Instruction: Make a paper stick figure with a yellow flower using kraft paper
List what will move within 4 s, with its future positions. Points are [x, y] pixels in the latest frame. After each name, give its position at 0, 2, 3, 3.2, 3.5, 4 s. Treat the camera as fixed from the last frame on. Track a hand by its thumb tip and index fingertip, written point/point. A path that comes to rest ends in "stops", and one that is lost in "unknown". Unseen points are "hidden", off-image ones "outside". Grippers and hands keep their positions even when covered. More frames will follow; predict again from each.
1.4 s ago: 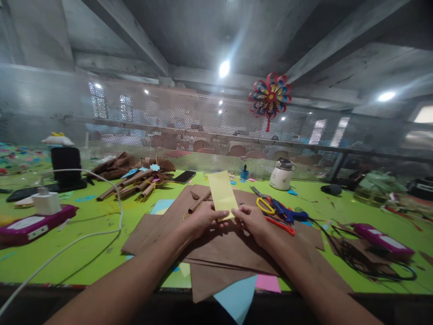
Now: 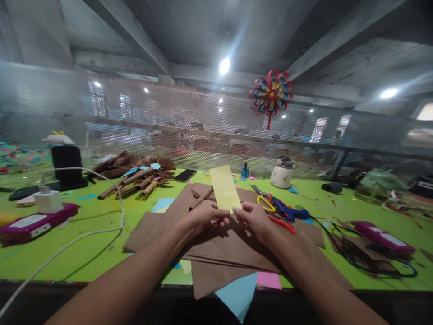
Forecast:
yellow paper sheet: [225, 189] [227, 199] [229, 198] stops
left hand: [231, 214]/[231, 218] [228, 203]/[229, 204] [229, 205]/[230, 203] [228, 206]/[227, 204] [226, 200]/[223, 202] [227, 200]/[224, 202]
right hand: [232, 210]/[239, 217] [238, 203]/[238, 210] [236, 204]/[239, 213] [236, 204]/[240, 213] [232, 208]/[239, 217] [235, 204]/[238, 213]

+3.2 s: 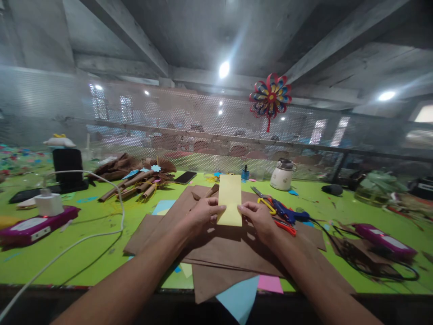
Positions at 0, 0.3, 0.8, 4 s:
scissors with red and yellow handles: [268, 207] [268, 207] [268, 207] [267, 197]
left hand: [229, 208]/[228, 207] [226, 203]/[223, 204] [228, 203]/[225, 205] [220, 197]/[221, 196]
right hand: [237, 207]/[241, 216] [233, 211]/[240, 220] [236, 207]/[238, 215] [266, 199]/[268, 202]

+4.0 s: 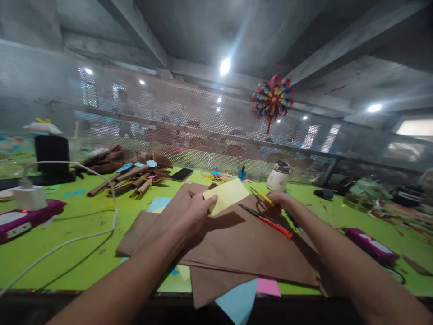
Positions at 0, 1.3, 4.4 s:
scissors with red and yellow handles: [265, 200] hidden [254, 236]
left hand: [221, 197]/[221, 196] [223, 192]/[226, 185] [225, 201]/[231, 194]

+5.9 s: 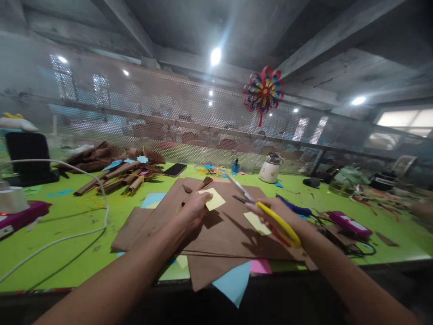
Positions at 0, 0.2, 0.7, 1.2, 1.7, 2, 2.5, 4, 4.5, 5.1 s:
yellow paper sheet: [212, 199] [214, 196] [220, 207] [222, 219] [167, 271] [176, 246] [172, 238] [184, 217] [182, 218] [196, 218]
yellow paper offcut: [257, 223] [257, 223] [257, 223] [255, 217] [272, 226] [268, 258] [280, 275] [228, 249] [227, 241] hidden
scissors with red and yellow handles: [260, 209] [268, 195] [230, 197] [235, 203] stops
stack of brown kraft paper: [222, 222] [222, 222] [222, 222] [222, 222] [222, 222] [222, 222] [222, 222] [225, 209] [226, 207] [221, 226]
left hand: [214, 197]/[214, 194] [215, 195]/[215, 193] [224, 205]/[226, 203] [226, 219]/[226, 211] [181, 266]/[181, 254] [188, 242]/[184, 237] [182, 232]/[186, 219] [191, 207]/[188, 206] [194, 208]/[186, 210] [206, 213]/[201, 213]
right hand: [248, 205]/[250, 214] [257, 195]/[260, 196] [230, 194]/[232, 197] [266, 233]/[265, 234] [285, 230]/[279, 229] [281, 258]/[274, 259] [291, 274]/[285, 269] [237, 255]/[233, 247] [231, 252]/[235, 250] [245, 197]/[244, 204]

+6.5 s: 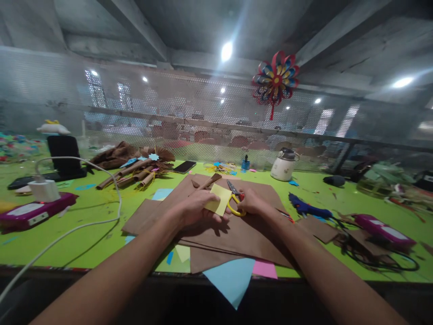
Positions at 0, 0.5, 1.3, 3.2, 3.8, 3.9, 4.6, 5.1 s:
yellow paper sheet: [219, 200] [219, 204] [193, 170] [204, 179] [203, 178] [203, 178] [207, 181] [208, 182]
scissors with red and yellow handles: [236, 198] [245, 194] [247, 197] [250, 206] stops
left hand: [222, 200]/[230, 195] [224, 204]/[226, 204] [191, 171]/[194, 169] [201, 174]/[204, 172] [200, 174]/[204, 172] [200, 174]/[204, 172] [204, 176]/[208, 175] [206, 177]/[211, 176]
right hand: [239, 207]/[239, 199] [244, 199]/[242, 194] [245, 196]/[236, 192] [249, 184]/[230, 205] [247, 184]/[232, 206] [247, 184]/[232, 205] stops

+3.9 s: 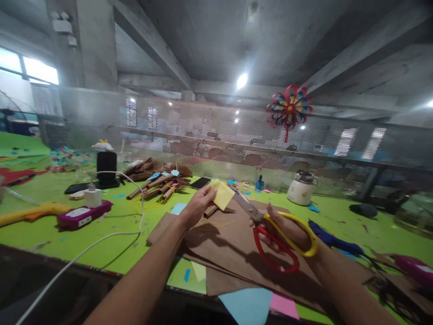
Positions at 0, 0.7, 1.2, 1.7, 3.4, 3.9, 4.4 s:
yellow paper sheet: [223, 195] [226, 198] [227, 199] [230, 202] [239, 227] [240, 222] [262, 216]
scissors with red and yellow handles: [269, 226] [268, 227] [267, 226] [265, 225] [278, 223] [283, 219] hidden
left hand: [220, 191]/[224, 190] [224, 194]/[227, 193] [226, 195]/[230, 194] [227, 199]/[229, 201] [240, 223]/[239, 228] [240, 216]/[237, 223] unknown
right hand: [265, 205]/[250, 225] [264, 207]/[246, 223] [264, 206]/[248, 222] [260, 206]/[247, 226] [272, 211]/[274, 210] [242, 223]/[244, 226] [267, 218]/[274, 231]

